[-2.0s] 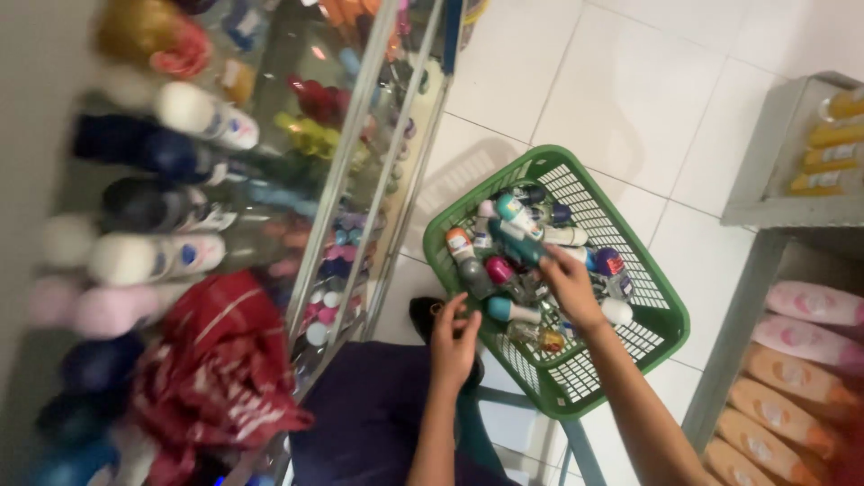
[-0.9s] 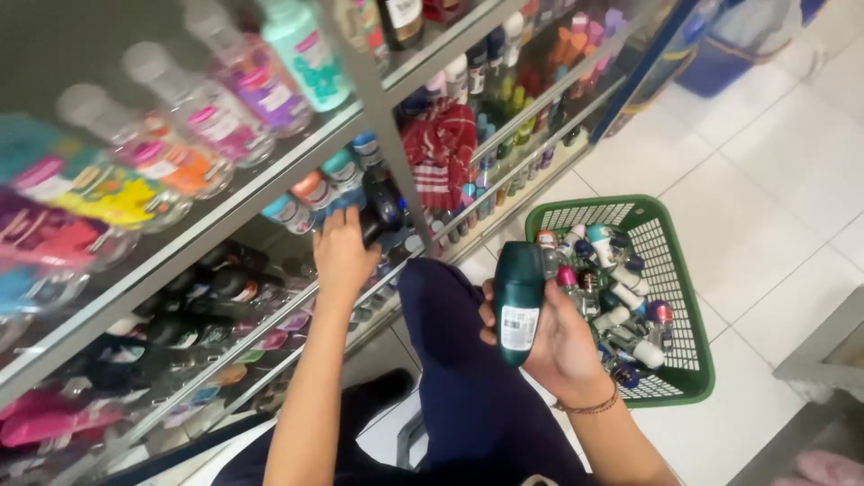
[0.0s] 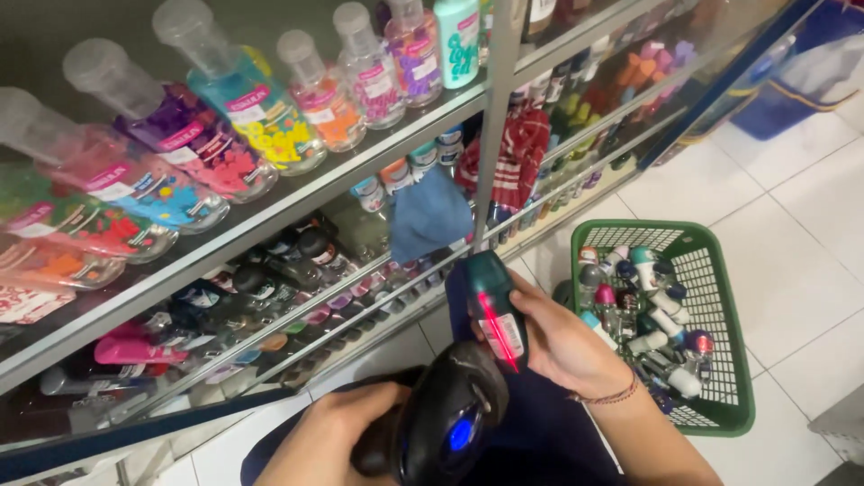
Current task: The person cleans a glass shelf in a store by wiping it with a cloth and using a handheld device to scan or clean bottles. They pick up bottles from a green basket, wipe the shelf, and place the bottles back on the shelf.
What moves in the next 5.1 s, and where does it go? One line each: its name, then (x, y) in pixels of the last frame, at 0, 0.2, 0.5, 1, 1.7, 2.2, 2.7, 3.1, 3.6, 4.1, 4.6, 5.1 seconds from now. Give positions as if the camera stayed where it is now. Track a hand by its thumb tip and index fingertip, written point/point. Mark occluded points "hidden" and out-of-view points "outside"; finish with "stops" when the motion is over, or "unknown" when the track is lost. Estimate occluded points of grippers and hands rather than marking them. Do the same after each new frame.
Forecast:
dark green roll-on deodorant: (495, 309) (488, 310) (499, 310) (512, 312) (474, 306) (466, 294) (470, 298) (468, 295) (323, 350) (133, 378) (174, 342) (181, 337)
black handheld barcode scanner: (439, 416) (439, 423) (403, 346) (427, 212) (426, 216) (428, 203) (430, 205) (424, 210) (407, 212) stops
left hand: (403, 473)/(417, 398) (403, 481)/(416, 403) (387, 386)/(385, 338) (435, 240)/(417, 199) (420, 245)/(406, 202) (420, 233)/(414, 198) (419, 234)/(417, 196) (415, 243)/(409, 213) (343, 357)/(317, 332) (180, 359)/(157, 336) (200, 337)/(188, 312) (194, 336)/(187, 309)
right hand: (515, 294)/(481, 269) (506, 296)/(474, 271) (513, 303)/(492, 265) (530, 305)/(511, 277) (495, 300)/(489, 275) (485, 287)/(487, 263) (486, 293)/(487, 268) (484, 291)/(485, 270) (374, 325)/(374, 306) (305, 375)/(296, 334) (459, 346)/(445, 328) (459, 344)/(446, 329)

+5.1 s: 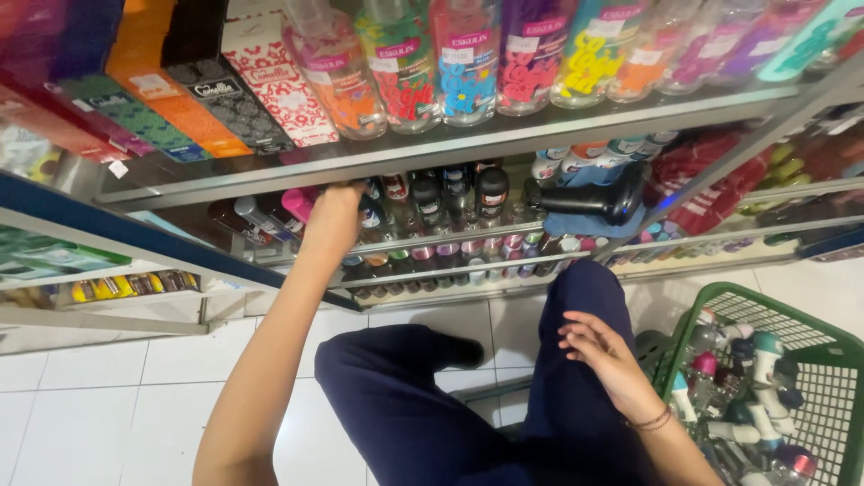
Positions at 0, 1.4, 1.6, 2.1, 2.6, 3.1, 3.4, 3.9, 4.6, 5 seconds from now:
dark green roll-on deodorant: (367, 211) hidden hidden hidden hidden hidden hidden (360, 183) stops
dark green roll-on deodorant: hidden hidden hidden hidden hidden (755, 397) (749, 399) (708, 319) (737, 317) (689, 316)
black handheld barcode scanner: (597, 198) (597, 198) (597, 198) (597, 198) (597, 198) (597, 198) (597, 198) (597, 198) (616, 171) (611, 166)
left hand: (360, 217)/(365, 192) (715, 369)/(721, 364) (697, 372)/(700, 372) (704, 372)/(707, 373) (706, 375)/(709, 376) (693, 370)/(697, 367) (720, 364)/(728, 321) (709, 320)/(713, 292) (599, 196)/(603, 157) (584, 197)/(595, 155)
right hand: (577, 337)/(566, 317) (665, 395)/(669, 384) (666, 391)/(673, 388) (716, 407)/(741, 405) (716, 407)/(726, 403) (755, 418)/(767, 411) (741, 412)/(767, 392) (711, 332)/(687, 308) (796, 320)/(734, 271) (727, 314)/(677, 296)

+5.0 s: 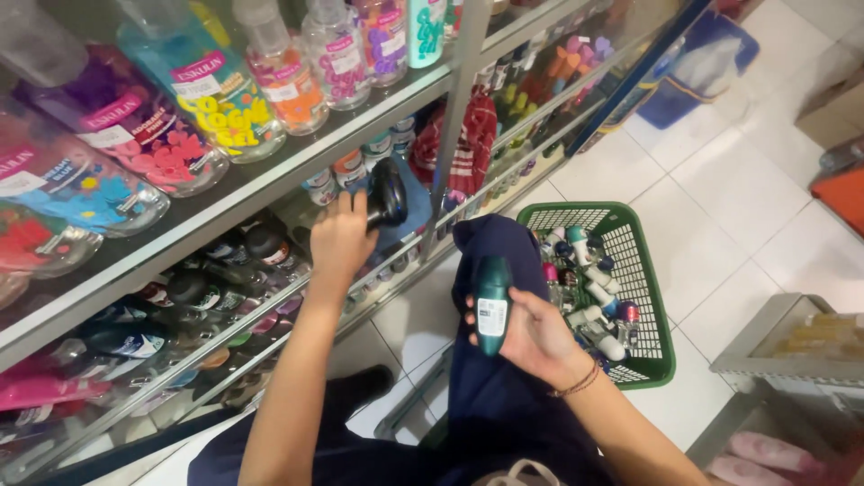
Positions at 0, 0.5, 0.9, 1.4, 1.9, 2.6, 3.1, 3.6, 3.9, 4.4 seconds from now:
dark green roll-on deodorant: (491, 305) (477, 323) (471, 325) (483, 328) (508, 327) (402, 342) (286, 369) (219, 415) (146, 419) (162, 374)
black handheld barcode scanner: (381, 200) (429, 394) (436, 400) (379, 210) (386, 205) (367, 211) stops
left hand: (375, 235)/(360, 198) (404, 432)/(404, 389) (412, 441)/(412, 393) (390, 242)/(368, 206) (392, 234)/(367, 196) (385, 338)/(373, 310) (305, 415)/(276, 370) (214, 435)/(181, 417) (167, 431)/(120, 412) (170, 400)/(147, 386)
right hand: (513, 290)/(476, 293) (496, 307)/(467, 294) (488, 314)/(460, 300) (499, 311)/(473, 300) (520, 315)/(500, 305) (422, 327)/(400, 302) (305, 391)/(288, 338) (237, 430)/(236, 375) (188, 428)/(167, 391) (183, 391)/(179, 356)

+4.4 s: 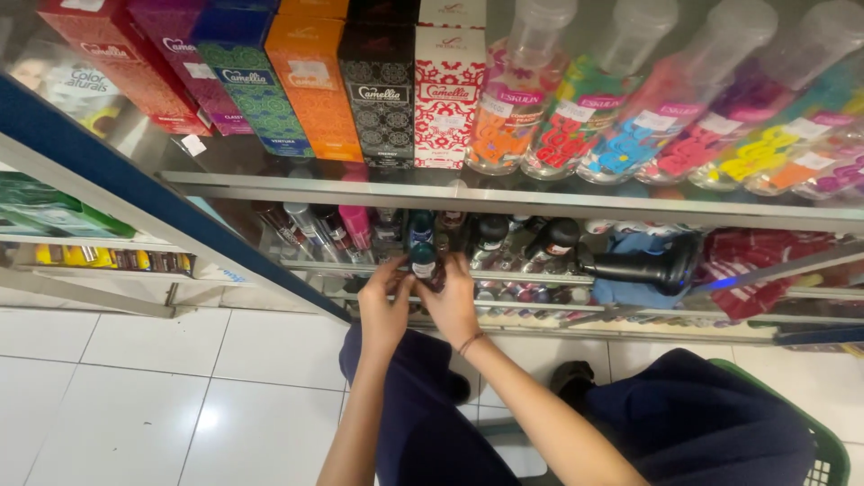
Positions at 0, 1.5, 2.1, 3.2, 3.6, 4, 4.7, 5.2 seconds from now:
dark green roll-on deodorant: (423, 257) (424, 248) (416, 243) (409, 233) (408, 233) hidden hidden hidden
left hand: (412, 278)/(406, 256) (430, 276)/(408, 248) (431, 264)/(397, 243) (424, 252)/(391, 236) (429, 263)/(381, 244) (439, 352)/(412, 322) (764, 428)/(783, 415) (769, 437)/(789, 413)
right hand: (416, 278)/(434, 253) (445, 267)/(446, 228) (419, 179)/(411, 158) (425, 189)/(414, 175) (420, 192)/(412, 183) (466, 260)/(460, 235) outside outside

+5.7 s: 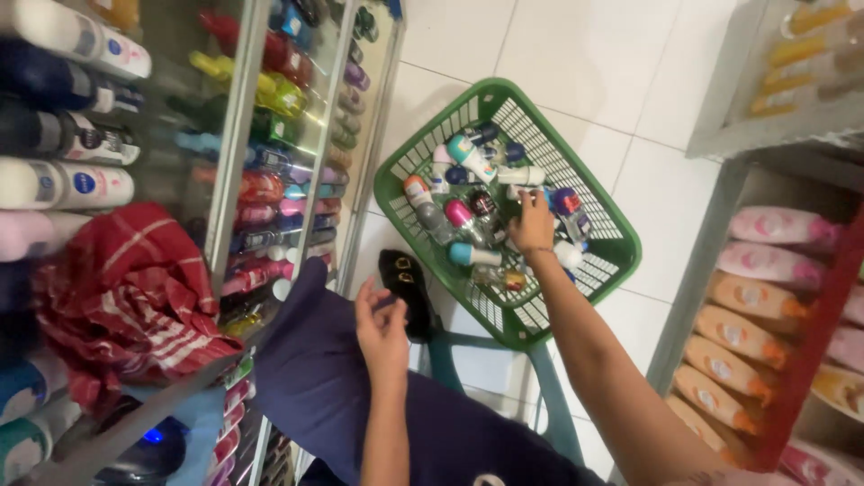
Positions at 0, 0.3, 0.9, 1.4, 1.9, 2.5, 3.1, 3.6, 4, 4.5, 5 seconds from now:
red plaid cloth: (128, 300) (128, 300) (128, 300) (128, 300) (128, 300) (128, 300) (128, 300) (128, 300) (128, 300) (188, 235) (284, 260)
white deodorant with orange cap: (417, 192) (417, 192) (417, 192) (417, 192) (417, 192) (402, 187) (433, 189) outside outside outside outside
white deodorant with teal cap: (470, 157) (470, 157) (456, 160) (464, 157) (495, 159) (484, 165) stops
left hand: (404, 302)/(380, 278) (415, 305)/(383, 279) (438, 296)/(411, 267) (440, 298)/(423, 273) (440, 294)/(429, 273) (452, 289)/(442, 269) (466, 265)/(454, 250) (465, 355)/(434, 316) (369, 463)/(321, 440) (372, 459)/(335, 446) (339, 480)/(307, 464)
right hand: (515, 218)/(521, 190) (462, 184)/(457, 167) (460, 199)/(452, 186) (472, 202)/(462, 177) (473, 197)/(484, 163) (413, 207)/(418, 172) (443, 195)/(453, 170) (510, 290)/(510, 260) (337, 413)/(298, 376) (225, 218)/(190, 164) (339, 226)/(329, 185)

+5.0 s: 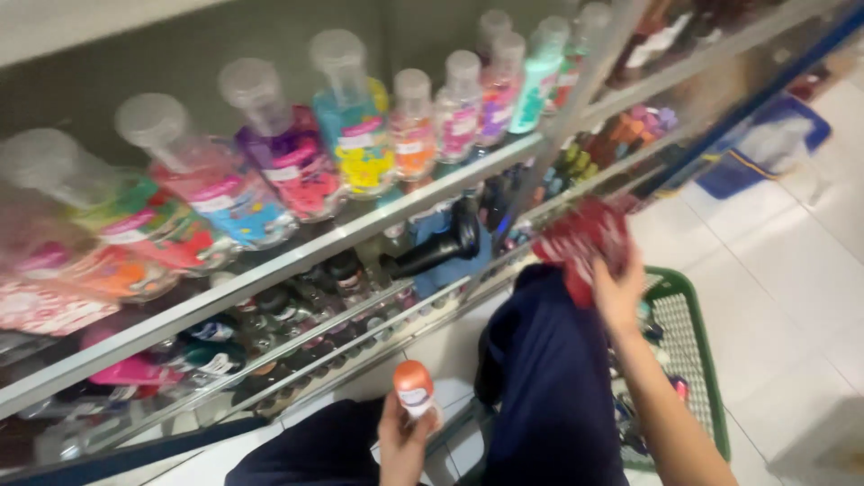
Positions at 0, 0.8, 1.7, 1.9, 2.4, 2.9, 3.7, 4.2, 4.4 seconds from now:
black handheld barcode scanner: (439, 246) (439, 246) (459, 265) (444, 285) (498, 367) (583, 382) (567, 384) (563, 388) (564, 392)
red plaid cloth: (587, 246) (572, 362) (576, 388) (610, 373) (656, 351) (640, 363) (699, 367) stops
blue cloth: (450, 267) (450, 267) (450, 267) (432, 273) (539, 391) (614, 415) (599, 421) (595, 426) (595, 430)
white deodorant with orange cap: (414, 392) (627, 424) (654, 408) (718, 374) (694, 365) (643, 385) (675, 358) stops
left hand: (434, 415)/(417, 385) (579, 429)/(576, 381) (453, 291)/(443, 261) (447, 308)/(425, 285) (516, 408)/(505, 390) (589, 428)/(578, 401) (575, 429)/(562, 401) (568, 436)/(554, 402) (571, 441)/(559, 410)
right hand: (597, 263)/(612, 241) (588, 403)/(591, 383) (600, 407)/(612, 389) (635, 379)/(651, 370) (636, 373)/(642, 373) (583, 408)/(609, 408) (545, 449)/(553, 445) (572, 442)/(572, 433) (583, 434)/(584, 426)

